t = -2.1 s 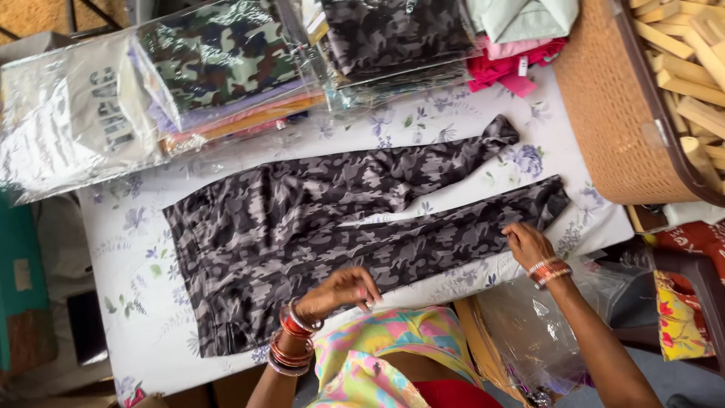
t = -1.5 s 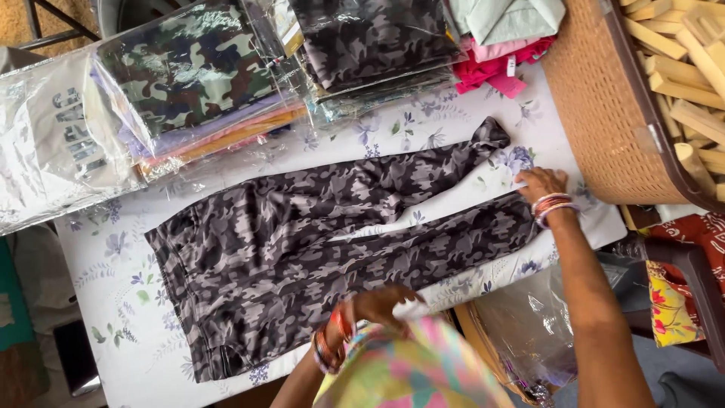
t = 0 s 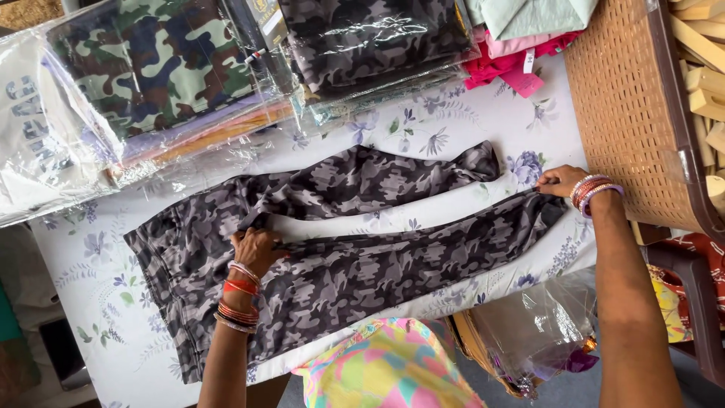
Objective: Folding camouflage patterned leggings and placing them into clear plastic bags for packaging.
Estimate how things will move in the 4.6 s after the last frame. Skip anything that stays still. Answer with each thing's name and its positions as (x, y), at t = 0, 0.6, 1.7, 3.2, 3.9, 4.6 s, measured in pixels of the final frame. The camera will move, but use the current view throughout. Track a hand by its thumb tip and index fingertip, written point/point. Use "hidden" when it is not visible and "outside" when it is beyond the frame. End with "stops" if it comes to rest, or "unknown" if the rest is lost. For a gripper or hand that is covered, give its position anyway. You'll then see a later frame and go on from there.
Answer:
black and grey camouflage leggings: (334, 263) (341, 231) (321, 263) (341, 264) (301, 276) (320, 253)
left hand: (287, 252)/(280, 239) (268, 216)/(267, 206) (168, 372)/(142, 381) (304, 315)/(284, 294) (207, 298)/(175, 298) (348, 286)/(331, 256)
right hand: (539, 192)/(539, 184) (544, 136)/(548, 135) (559, 190)/(582, 172) (544, 192)/(570, 170) (497, 217)/(525, 196) (353, 286)/(354, 249)

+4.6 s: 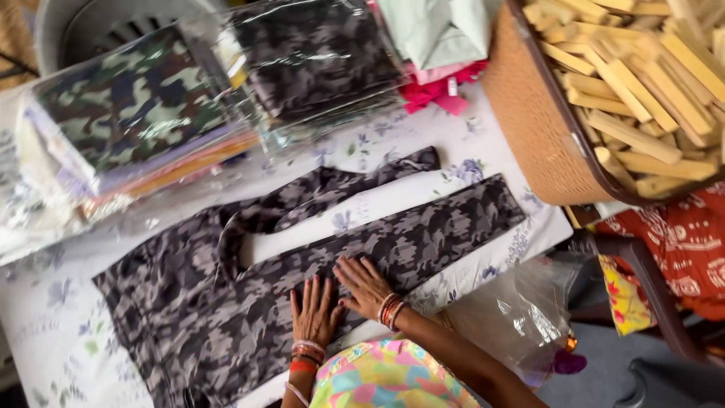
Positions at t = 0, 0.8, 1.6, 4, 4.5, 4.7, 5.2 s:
black and grey camouflage leggings: (306, 272) (319, 282) (309, 259) (336, 278) (340, 280) (347, 280) (337, 287)
left hand: (335, 304)/(317, 277) (212, 357)/(180, 357) (159, 268)/(143, 240) (197, 357)/(203, 348) (277, 342)/(281, 331) (281, 332)/(284, 324) (244, 271)/(237, 265)
right hand: (340, 301)/(337, 266) (496, 203)/(515, 184) (410, 137)/(408, 131) (509, 198)/(510, 186) (501, 180)/(510, 177) (510, 176)/(517, 174) (473, 221)/(498, 202)

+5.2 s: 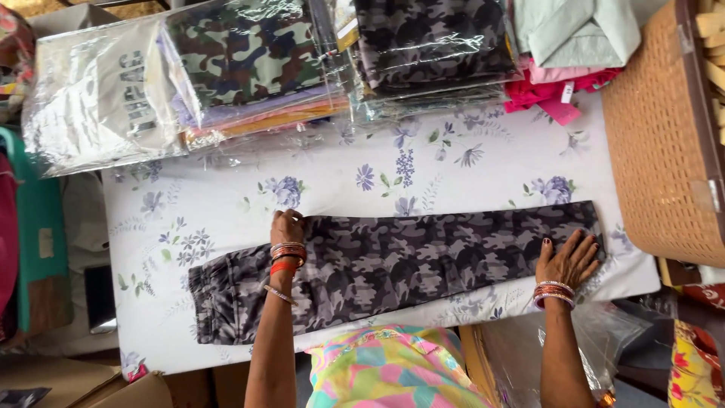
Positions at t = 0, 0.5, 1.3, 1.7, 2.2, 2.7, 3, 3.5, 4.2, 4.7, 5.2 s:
black and grey camouflage leggings: (385, 263) (384, 259) (387, 256) (403, 246) (393, 247) (379, 258) (386, 258) (387, 258) (379, 259) (377, 254) (385, 243)
left hand: (304, 222)/(298, 215) (369, 284)/(366, 255) (383, 296)/(383, 267) (345, 263)/(331, 240) (245, 261)/(229, 248) (376, 283)/(363, 253) (317, 284)/(302, 260) (258, 287)/(231, 279) (235, 335)/(204, 345) (223, 320)/(212, 316) (156, 263)/(150, 249)
right hand: (548, 239)/(583, 227) (452, 241)/(477, 216) (562, 211)/(588, 193) (537, 206)/(568, 186) (530, 215)/(559, 199) (399, 257)/(408, 225) (440, 250)/(444, 222) (563, 215)/(592, 198) (569, 257)/(605, 250) (540, 268)/(563, 251) (535, 271)/(563, 243)

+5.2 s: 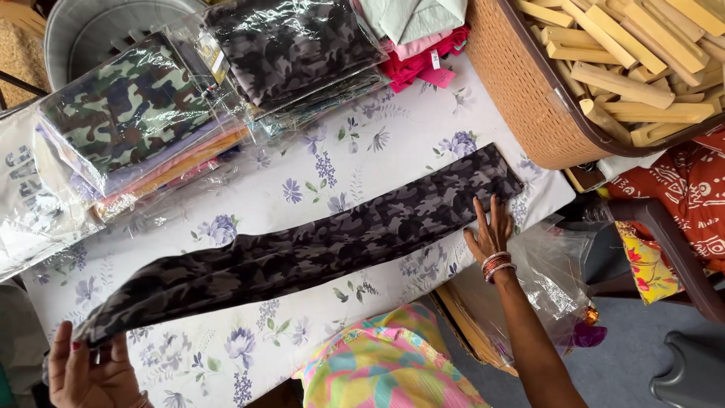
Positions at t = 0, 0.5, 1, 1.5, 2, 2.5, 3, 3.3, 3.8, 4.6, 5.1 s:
black and grey camouflage leggings: (317, 249) (295, 241) (346, 306) (323, 258) (317, 253) (328, 258) (327, 267) (330, 265) (338, 257) (331, 253) (327, 255)
left hand: (83, 346)/(72, 334) outside outside (154, 315)/(126, 315) (291, 331)/(262, 327) (272, 351)/(268, 342) (290, 327)/(282, 317) (325, 289)/(310, 265) (318, 290)/(304, 266) (268, 292)/(250, 274) (294, 312)/(272, 305)
right hand: (468, 230)/(479, 197) (499, 201)/(498, 188) (526, 171)/(534, 169) (481, 153)/(489, 150) (483, 172)/(499, 160) (503, 162)/(515, 148) (448, 187)/(464, 167) (347, 283)/(339, 251) (448, 164)/(465, 134) (446, 163)/(467, 142) (448, 163)/(469, 142)

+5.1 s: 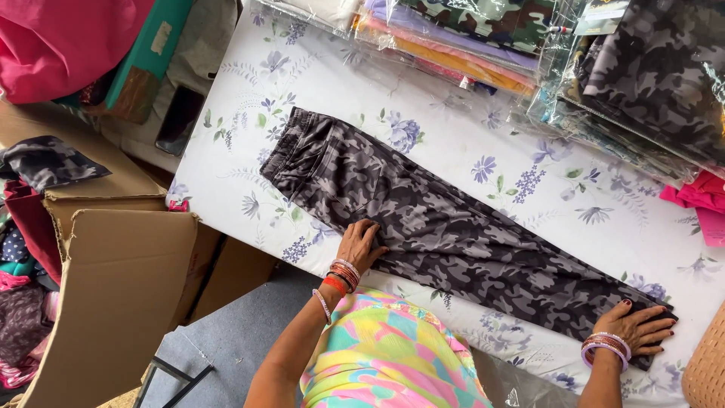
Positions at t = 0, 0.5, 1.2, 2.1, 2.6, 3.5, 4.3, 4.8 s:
black and grey camouflage leggings: (447, 238) (449, 239) (452, 239) (447, 239) (441, 249) (471, 214) (467, 223) (456, 253)
left hand: (384, 247)/(376, 223) (383, 254)/(376, 219) (399, 222)/(383, 201) (353, 161)/(338, 132) (361, 146)/(365, 123) (301, 112)/(300, 95) (270, 194)/(273, 185) (283, 218)/(294, 213)
right hand: (628, 301)/(667, 309) (627, 302)/(667, 309) (623, 296)/(666, 304) (626, 293)/(673, 302) (639, 317)/(676, 317) (704, 298)/(708, 292) (663, 339)/(673, 331) (628, 383)/(644, 357)

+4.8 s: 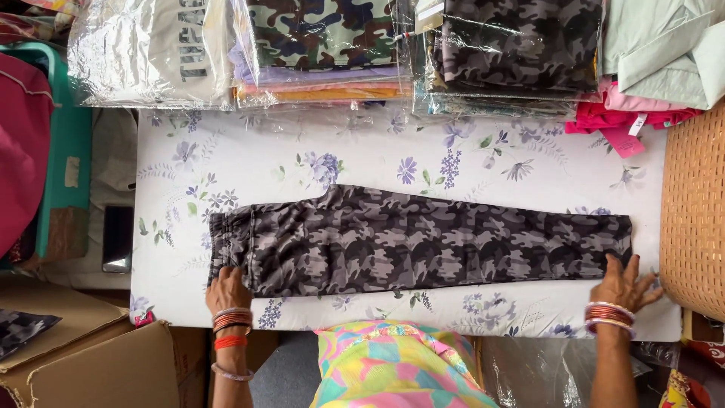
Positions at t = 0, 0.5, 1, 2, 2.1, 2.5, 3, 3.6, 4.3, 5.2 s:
black and grey camouflage leggings: (408, 240) (394, 241) (403, 237) (401, 231) (404, 233) (405, 235) (400, 227) (400, 228) (392, 234) (393, 230)
left hand: (240, 280)/(249, 271) (370, 266)/(363, 237) (297, 258)/(276, 239) (330, 185)/(327, 181) (332, 184)/(328, 181) (330, 196)/(333, 194) (332, 217)/(331, 195) (337, 220)/(330, 193) (363, 225)/(343, 189) (359, 220)/(341, 186)
right hand: (604, 284)/(604, 256) (459, 238)/(469, 210) (581, 213)/(615, 200) (336, 246)/(328, 215) (338, 245)/(328, 216) (337, 246)/(332, 219) (348, 243)/(341, 231) (343, 224)/(336, 197) (442, 230)/(448, 203) (570, 221)/(585, 220)

